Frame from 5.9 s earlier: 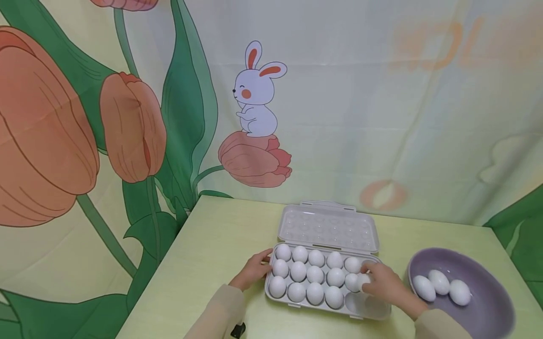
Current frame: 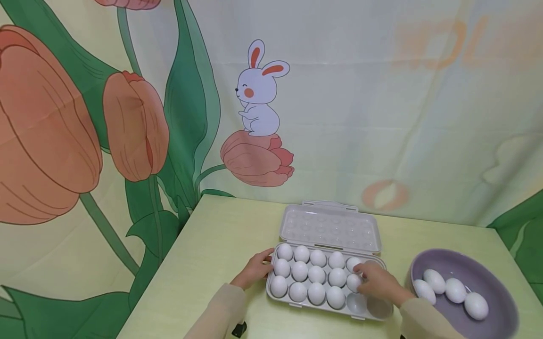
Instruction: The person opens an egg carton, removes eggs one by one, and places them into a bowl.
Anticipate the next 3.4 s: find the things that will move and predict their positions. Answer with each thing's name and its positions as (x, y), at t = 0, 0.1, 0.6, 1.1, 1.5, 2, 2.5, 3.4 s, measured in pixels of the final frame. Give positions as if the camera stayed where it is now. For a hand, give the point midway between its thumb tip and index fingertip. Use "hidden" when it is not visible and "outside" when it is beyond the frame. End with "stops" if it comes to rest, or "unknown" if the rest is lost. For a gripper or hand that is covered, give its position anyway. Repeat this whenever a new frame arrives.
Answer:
white egg: (354, 282) (354, 282) (352, 282) (354, 277) (365, 266) (393, 249) (425, 252) (445, 290)
right hand: (341, 269) (340, 270) (338, 270) (340, 266) (351, 257) (372, 242) (399, 244) (421, 280)

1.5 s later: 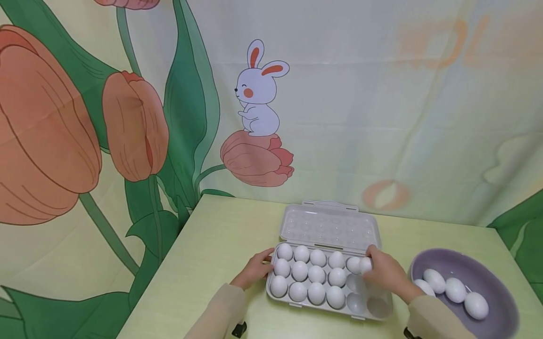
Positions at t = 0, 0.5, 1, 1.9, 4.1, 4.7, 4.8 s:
white egg: (365, 266) (393, 249) (425, 252) (445, 290) (451, 303) stops
right hand: (351, 256) (371, 242) (399, 243) (420, 280) (405, 252) (355, 243) (349, 246)

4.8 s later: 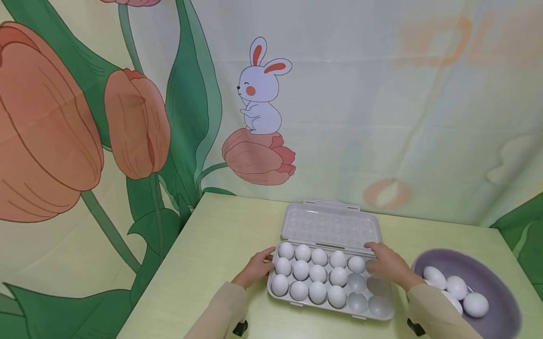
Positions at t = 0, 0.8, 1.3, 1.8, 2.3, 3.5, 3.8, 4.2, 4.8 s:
white egg: (356, 264) (353, 263) (354, 262) (365, 250) (388, 242) (437, 283) (437, 295) (436, 304) (433, 306)
right hand: (349, 246) (338, 252) (339, 251) (351, 241) (367, 231) (409, 271) (411, 281) (412, 289) (410, 292)

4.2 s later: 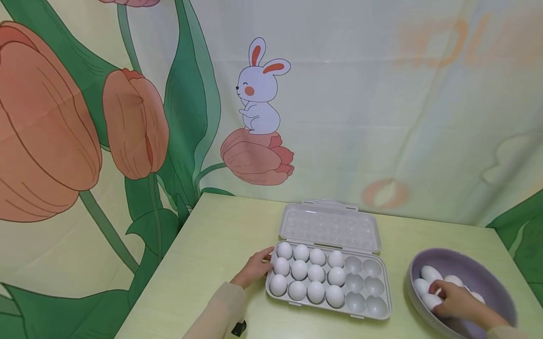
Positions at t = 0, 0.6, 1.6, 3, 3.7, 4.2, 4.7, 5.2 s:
white egg: (334, 296) (334, 296) (334, 296) (334, 296) (333, 295) (344, 280) (378, 259) (421, 266)
right hand: (409, 288) (407, 291) (404, 283) (323, 280) (319, 280) (329, 267) (357, 249) (394, 253)

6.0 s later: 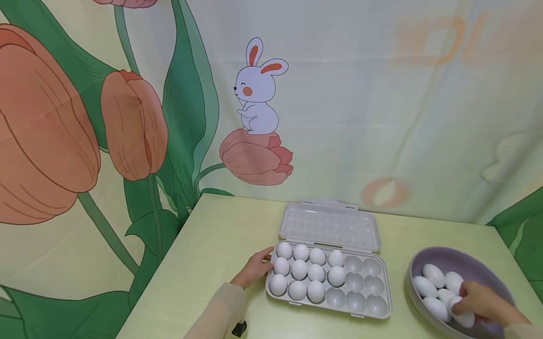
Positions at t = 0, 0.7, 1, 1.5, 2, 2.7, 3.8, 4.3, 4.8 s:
white egg: (461, 310) (457, 318) (453, 314) stops
white egg: (336, 276) (336, 276) (336, 276) (336, 276) (336, 276) (336, 276) (336, 272) (348, 263) (381, 252)
right hand: (430, 291) (430, 298) (427, 297) (424, 296) (408, 265) (339, 262) (323, 262) (334, 254) (360, 243)

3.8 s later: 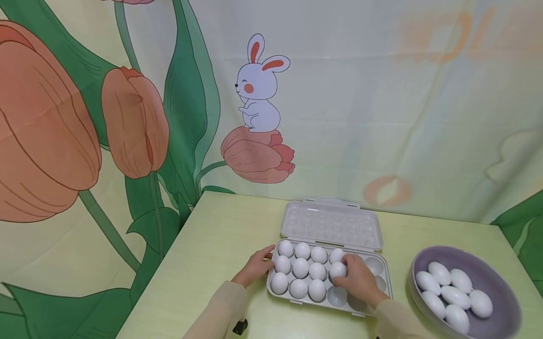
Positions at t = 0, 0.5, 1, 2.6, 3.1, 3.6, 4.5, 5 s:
white egg: (338, 271) (350, 262) (383, 251) hidden hidden hidden (463, 316) (472, 321)
right hand: (324, 261) (335, 253) (362, 242) unknown

